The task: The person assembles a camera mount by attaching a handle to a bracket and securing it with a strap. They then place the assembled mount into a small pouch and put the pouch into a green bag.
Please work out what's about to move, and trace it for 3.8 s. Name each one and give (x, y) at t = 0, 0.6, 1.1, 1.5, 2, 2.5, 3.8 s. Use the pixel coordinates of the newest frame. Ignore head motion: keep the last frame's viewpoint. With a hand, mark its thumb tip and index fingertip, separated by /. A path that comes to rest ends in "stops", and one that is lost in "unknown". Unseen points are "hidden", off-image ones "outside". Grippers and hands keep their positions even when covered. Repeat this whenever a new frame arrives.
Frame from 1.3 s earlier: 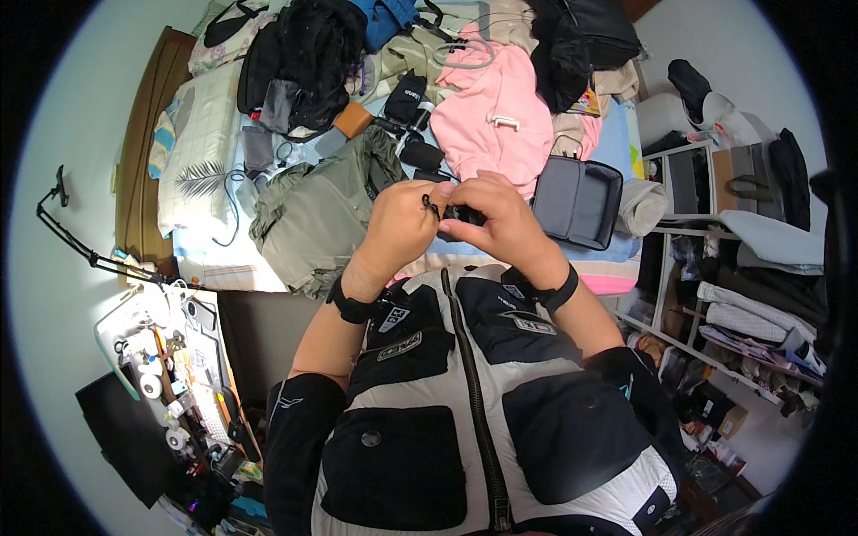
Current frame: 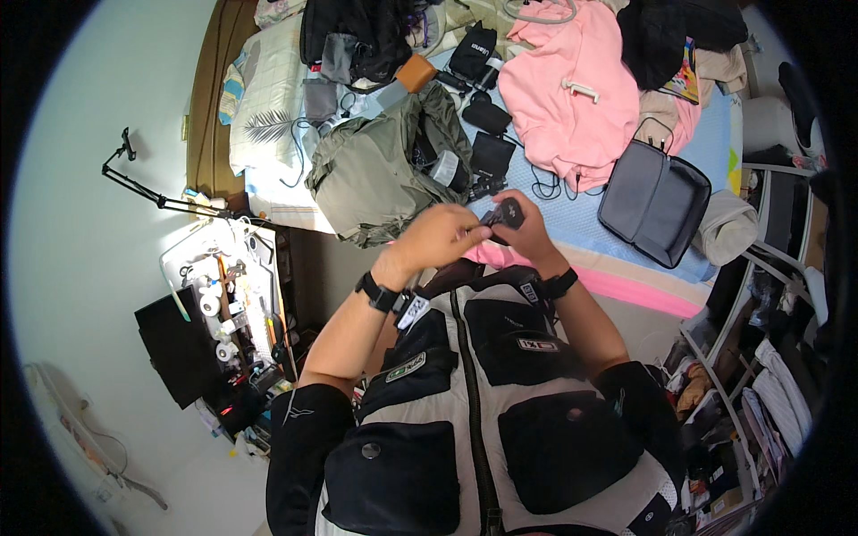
small dark gray drawstring pouch: (503, 220) (514, 239) (493, 210) (498, 179) (509, 193) (352, 190) (367, 210)
olive green bag: (386, 169) (394, 161) (393, 161) (397, 157) (408, 141) (403, 181) (393, 169)
left hand: (483, 230)/(468, 232) (422, 187)/(413, 163) (405, 188)/(396, 175) (387, 193)/(382, 177) (310, 224)/(308, 211) (344, 264)/(334, 254) (328, 248)/(317, 244)
right hand: (491, 226)/(496, 201) (499, 223)/(498, 205) (484, 160)/(487, 177) (521, 136)/(507, 142) (584, 128)/(531, 122) (395, 112)/(369, 121) (394, 216)/(383, 200)

